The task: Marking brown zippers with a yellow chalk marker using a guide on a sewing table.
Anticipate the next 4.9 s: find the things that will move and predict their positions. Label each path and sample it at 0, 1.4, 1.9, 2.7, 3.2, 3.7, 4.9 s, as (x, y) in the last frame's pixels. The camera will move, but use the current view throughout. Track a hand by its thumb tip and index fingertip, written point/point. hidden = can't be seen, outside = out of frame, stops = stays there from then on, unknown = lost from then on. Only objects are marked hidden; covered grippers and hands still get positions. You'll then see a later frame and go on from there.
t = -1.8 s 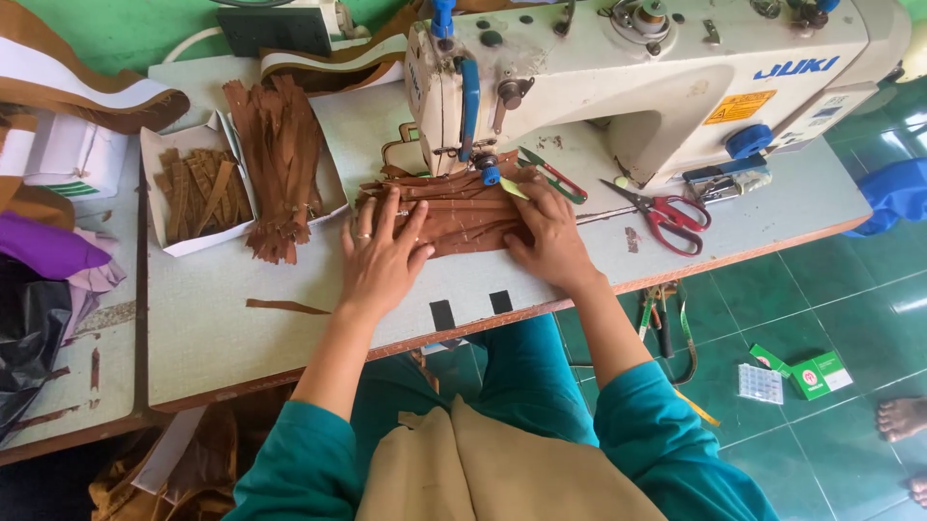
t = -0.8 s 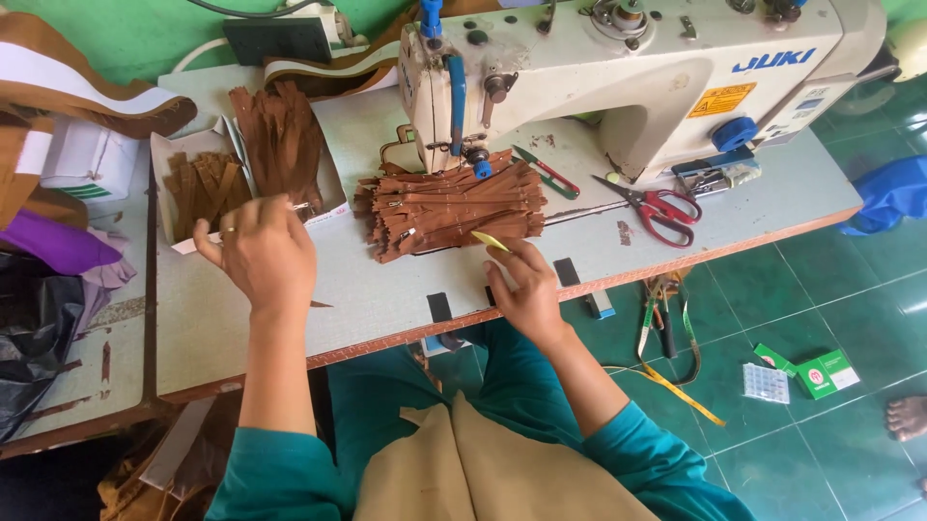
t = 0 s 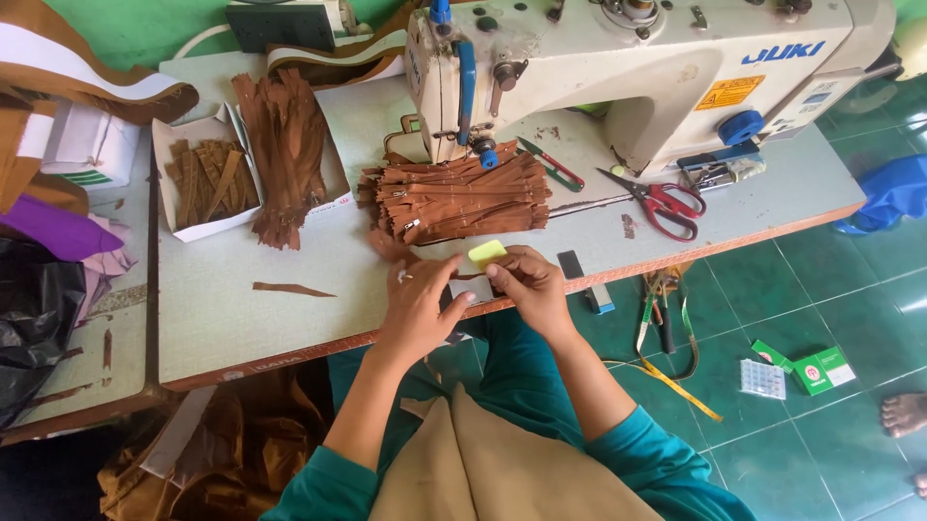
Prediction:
yellow tailor's chalk: (487, 253) (566, 241) (633, 218) (630, 222) (631, 223) (639, 221) (565, 256)
brown zipper: (446, 271) (498, 280) (504, 281) (497, 285) (506, 280) (496, 287) (493, 288)
left hand: (470, 294)/(459, 254) (461, 296)/(460, 291) (446, 296)/(438, 268) (433, 304)/(433, 300) (497, 291)/(501, 280) (560, 271)/(561, 268) (559, 273)/(556, 269)
right hand: (483, 269)/(490, 279) (564, 258)/(568, 248) (592, 248)/(628, 225) (575, 258)/(626, 226) (573, 259)/(627, 228) (584, 257)/(636, 226) (570, 262)/(568, 244)

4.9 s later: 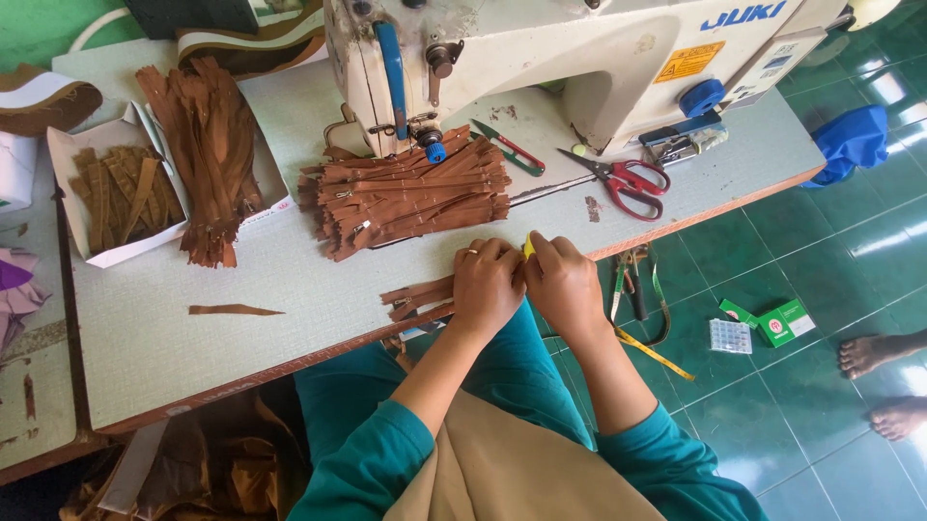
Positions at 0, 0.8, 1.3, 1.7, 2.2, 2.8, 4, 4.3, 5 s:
yellow tailor's chalk: (529, 247) (534, 259) (541, 257) (546, 255) (552, 252) (476, 262) (480, 282) (493, 310) (474, 266)
left hand: (524, 265)/(521, 260) (525, 259)/(522, 259) (524, 260)/(522, 257) (473, 274)/(477, 273) (462, 280)/(466, 279) (461, 283)/(467, 275) (470, 278)/(465, 279) (467, 278)/(463, 278) (441, 289)/(443, 288)
right hand: (534, 254)/(531, 235) (543, 268)/(540, 249) (566, 278)/(540, 260) (564, 273)/(541, 256) (567, 262)/(551, 222) (480, 264)/(478, 250) (489, 290)/(485, 278) (503, 307)/(483, 270) (483, 266)/(481, 246)

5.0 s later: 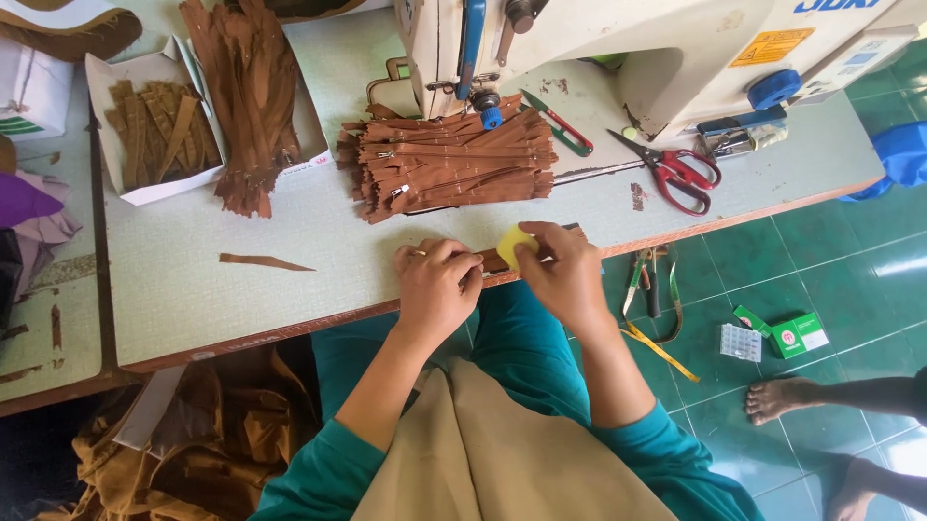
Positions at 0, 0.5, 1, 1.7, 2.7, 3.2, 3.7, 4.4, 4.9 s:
yellow tailor's chalk: (514, 245) (489, 245) (496, 262) (512, 232) (449, 252) (451, 272) (580, 207) (592, 208) (620, 203)
left hand: (477, 264)/(480, 263) (475, 267)/(484, 263) (474, 266)/(483, 263) (440, 264)/(452, 250) (430, 274)/(439, 271) (434, 268)/(438, 268) (445, 286)/(438, 269) (444, 270)/(435, 270) (443, 274)/(433, 273)
right hand: (524, 246)/(524, 225) (497, 250)/(494, 234) (503, 268)/(503, 253) (522, 233)/(522, 206) (456, 253)/(451, 235) (464, 279)/(459, 262) (579, 234)/(577, 222) (571, 237)/(584, 214) (582, 234)/(617, 207)

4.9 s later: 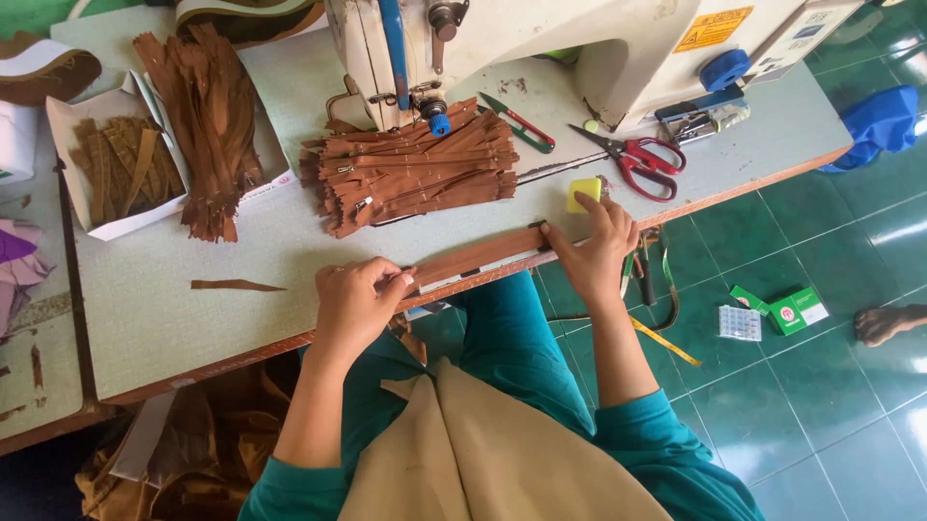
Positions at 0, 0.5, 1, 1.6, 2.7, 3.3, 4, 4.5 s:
yellow tailor's chalk: (582, 194) (589, 193) (596, 193) (564, 210) (546, 238) hidden hidden (504, 245)
left hand: (409, 279)/(401, 279) (445, 257)/(442, 241) (529, 243)/(530, 239) (527, 242)/(527, 238) (531, 242)/(528, 241) (527, 239)/(525, 240) (468, 256)/(471, 253) (467, 257)/(469, 254)
right hand: (548, 228)/(581, 198) (547, 229)/(583, 196) (563, 220)/(591, 195) (572, 226)/(583, 186) (556, 246)/(554, 229) (571, 263)/(546, 232) (569, 265)/(545, 238) (513, 248)/(507, 221)

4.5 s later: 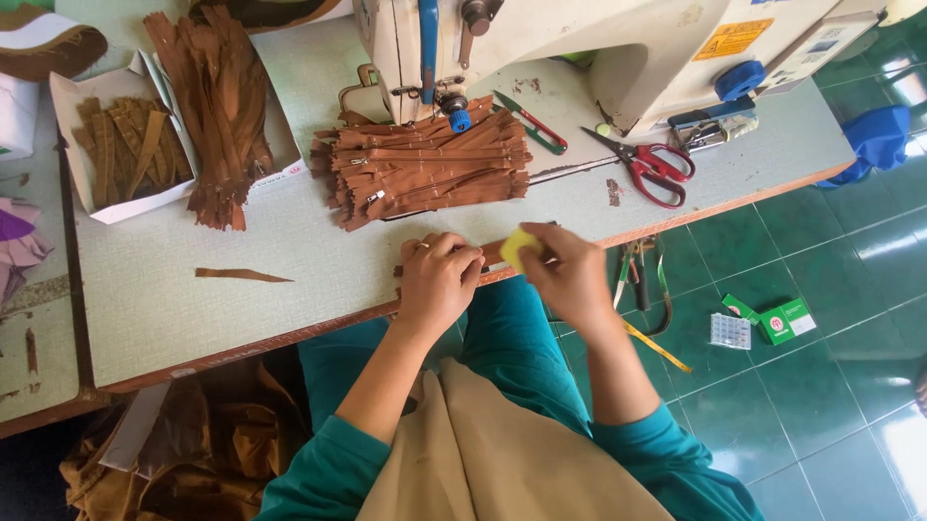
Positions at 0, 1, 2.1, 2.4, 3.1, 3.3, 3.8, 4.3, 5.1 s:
yellow tailor's chalk: (519, 247) (497, 258) (525, 284) (505, 251) (472, 240) (484, 257) (486, 269) (481, 271) (471, 274)
brown zipper: (482, 253) (484, 255) (479, 257) (477, 258) (472, 257) (472, 258) (474, 256) (475, 257) (464, 259)
left hand: (479, 258)/(481, 254) (483, 258)/(483, 257) (462, 264)/(463, 261) (462, 263)/(463, 261) (463, 261)/(462, 263) (463, 262)/(462, 263) (461, 260)/(463, 263) (429, 271)/(433, 267) (416, 274)/(418, 272)
right hand: (527, 250)/(523, 223) (503, 265)/(504, 248) (527, 295)/(500, 254) (517, 252)/(505, 230) (477, 241)/(476, 227) (491, 261)/(489, 245) (491, 275)/(486, 259) (507, 310)/(477, 266) (466, 271)/(471, 267)

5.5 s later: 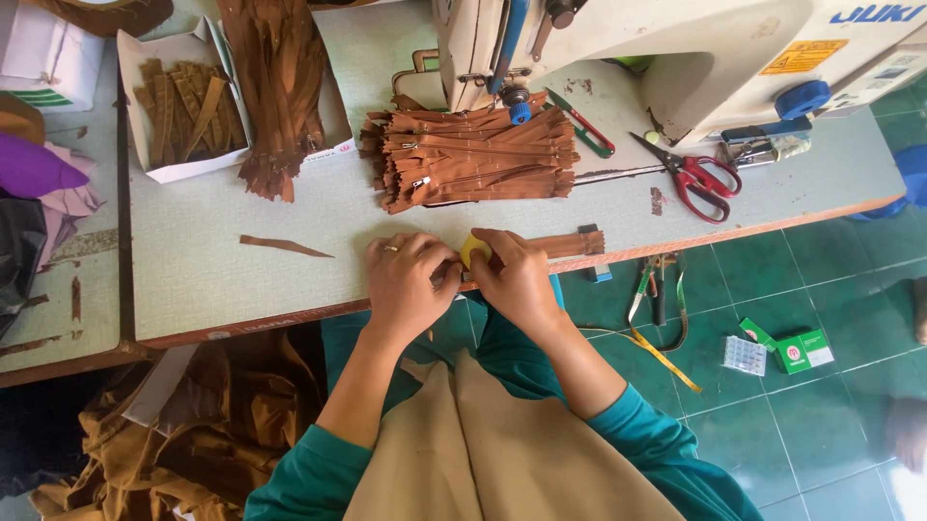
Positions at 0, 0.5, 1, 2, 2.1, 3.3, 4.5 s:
yellow tailor's chalk: (472, 250) (479, 253) (560, 217) (607, 117) (601, 113) (601, 185) (608, 188)
brown zipper: (504, 252) (504, 250) (501, 252) (499, 157) (492, 161) stops
brown zipper: hidden hidden hidden hidden hidden (277, 123) (512, 254)
left hand: (462, 261)/(454, 258) (452, 262)/(454, 261) (451, 266)/(454, 260) (419, 175)/(419, 171) (407, 167)/(400, 140) (271, 149)/(260, 131) (445, 264)/(443, 252)
right hand: (479, 251)/(476, 233) (491, 255)/(487, 237) (572, 233)/(550, 223) (584, 156)/(604, 117) (573, 149)/(597, 111) (586, 209)/(596, 187) (611, 231)/(605, 190)

